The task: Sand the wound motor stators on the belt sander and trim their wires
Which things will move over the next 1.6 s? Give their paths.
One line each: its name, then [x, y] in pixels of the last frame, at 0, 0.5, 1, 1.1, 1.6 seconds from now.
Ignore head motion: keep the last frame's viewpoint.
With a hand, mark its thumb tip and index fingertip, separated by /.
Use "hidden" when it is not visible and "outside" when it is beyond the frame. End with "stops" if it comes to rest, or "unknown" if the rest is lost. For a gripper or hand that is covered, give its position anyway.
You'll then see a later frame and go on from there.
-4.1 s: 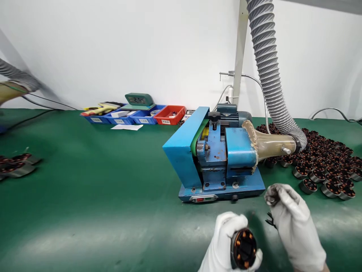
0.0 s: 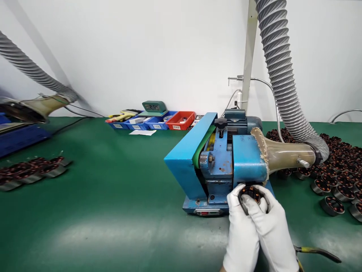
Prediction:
copper-wound motor stator: [250, 197] [254, 243] outside outside [253, 226]
left hand: [255, 198]/[241, 190] [250, 232]/[247, 217] outside/[247, 238] outside/[249, 243] [259, 231]/[244, 207]

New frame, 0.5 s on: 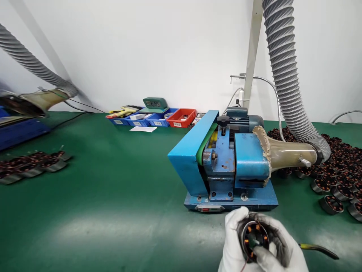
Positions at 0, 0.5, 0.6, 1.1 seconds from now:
copper-wound motor stator: [255, 239] [252, 266] [258, 267] [253, 222]
left hand: [251, 227]/[248, 214] outside/[248, 233] outside/[251, 238] [259, 227]/[245, 204]

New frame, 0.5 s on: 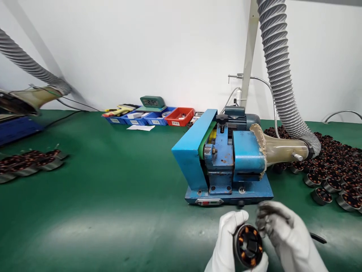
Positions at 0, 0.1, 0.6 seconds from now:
copper-wound motor stator: [248, 246] [253, 245] [250, 210]
left hand: [255, 253]/[245, 218] [255, 254]/[247, 221] [255, 214]/[242, 195]
right hand: [266, 216]/[263, 210] [256, 221]/[257, 214] [242, 221]/[249, 196]

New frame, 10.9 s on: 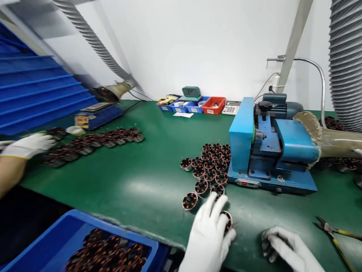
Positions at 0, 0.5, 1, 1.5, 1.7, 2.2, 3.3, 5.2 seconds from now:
copper-wound motor stator: [225, 221] [275, 230] [311, 222] [294, 177] [295, 171] [297, 200] [310, 238] [293, 173]
left hand: [229, 229]/[228, 226] [270, 242]/[277, 219] [309, 233]/[315, 205] [293, 176]/[283, 169] [300, 172]/[287, 165] [310, 211]/[292, 186] [320, 238]/[306, 216] [305, 178]/[286, 167]
right hand: [266, 238]/[260, 244] [280, 212]/[281, 221] [314, 194]/[315, 203] [284, 178]/[287, 167] [286, 170]/[287, 165] [298, 202]/[298, 185] [347, 202]/[334, 212] [290, 173]/[289, 167]

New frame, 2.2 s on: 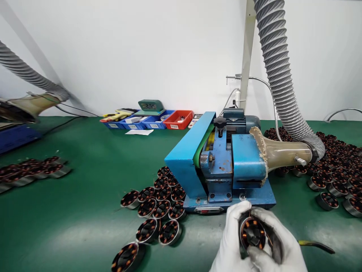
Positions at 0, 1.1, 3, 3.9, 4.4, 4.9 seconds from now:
copper-wound motor stator: [253, 234] outside [251, 197] outside outside hidden
left hand: [265, 248]/[249, 215] outside/[258, 262] [262, 202]/[245, 190] [259, 260]/[257, 254] outside/[249, 265] unknown
right hand: [253, 238]/[254, 213] [286, 242]/[279, 254] [246, 199]/[248, 190] [293, 233]/[294, 262] [292, 226]/[287, 228] [286, 215]/[283, 211]

